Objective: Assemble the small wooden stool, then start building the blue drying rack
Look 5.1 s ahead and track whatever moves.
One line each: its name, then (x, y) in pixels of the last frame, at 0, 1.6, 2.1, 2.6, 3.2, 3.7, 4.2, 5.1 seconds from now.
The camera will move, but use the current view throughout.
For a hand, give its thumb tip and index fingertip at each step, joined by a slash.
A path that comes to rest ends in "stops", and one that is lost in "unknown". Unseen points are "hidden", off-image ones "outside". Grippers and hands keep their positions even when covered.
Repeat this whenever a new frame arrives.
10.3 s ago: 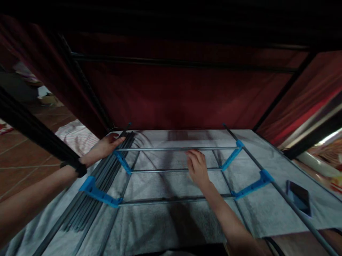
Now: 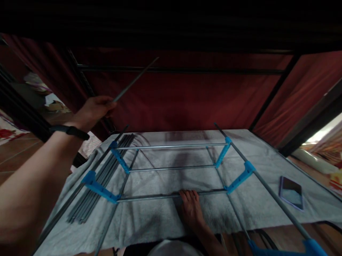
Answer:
silver metal rod: hidden (170, 192) (171, 191) (170, 187) (169, 187) (172, 182) (176, 177) (169, 175)

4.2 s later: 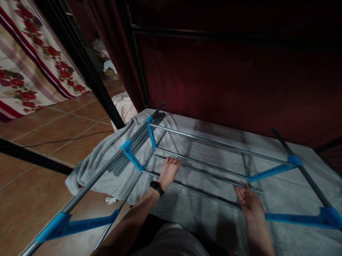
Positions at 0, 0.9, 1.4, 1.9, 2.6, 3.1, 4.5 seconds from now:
silver metal rod: (199, 171) (192, 165) (195, 163) (195, 163) (196, 162) (194, 163) (197, 164)
left hand: (177, 165)/(180, 167) (171, 163)/(175, 160) (175, 162)/(177, 159) (176, 161)/(179, 158) (177, 161)/(179, 158) (177, 162)/(180, 160) (162, 159)/(160, 159)

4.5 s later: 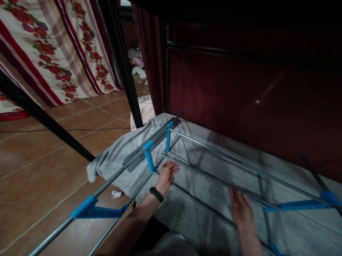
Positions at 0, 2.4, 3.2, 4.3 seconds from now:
silver metal rod: (208, 176) (209, 187) (208, 183) (207, 188)
left hand: (174, 164)/(172, 163) (175, 163)/(173, 166) (181, 172)/(179, 173) (195, 189)/(197, 184)

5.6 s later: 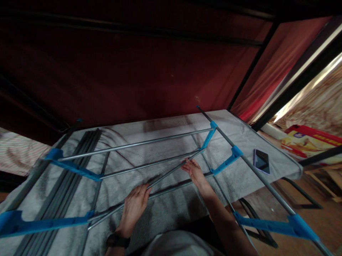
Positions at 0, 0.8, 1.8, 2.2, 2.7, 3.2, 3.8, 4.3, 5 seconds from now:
silver metal rod: (158, 180) (158, 182) (157, 180) (156, 178) (156, 171) (154, 168) (154, 166) stops
left hand: (149, 190)/(150, 187) (152, 191)/(153, 186) (152, 189)/(152, 184) (150, 185)/(151, 180) (147, 179)/(149, 175) (145, 172)/(146, 169) (144, 167)/(145, 166) (144, 167)/(145, 167) (99, 186)/(98, 188)
right hand: (187, 162)/(188, 163) (187, 160)/(187, 159) (188, 160)/(186, 157) (186, 162)/(186, 158) (186, 164)/(185, 160) (188, 162)/(184, 159) (188, 165)/(186, 160) (173, 161)/(169, 155) (174, 160)/(169, 157)

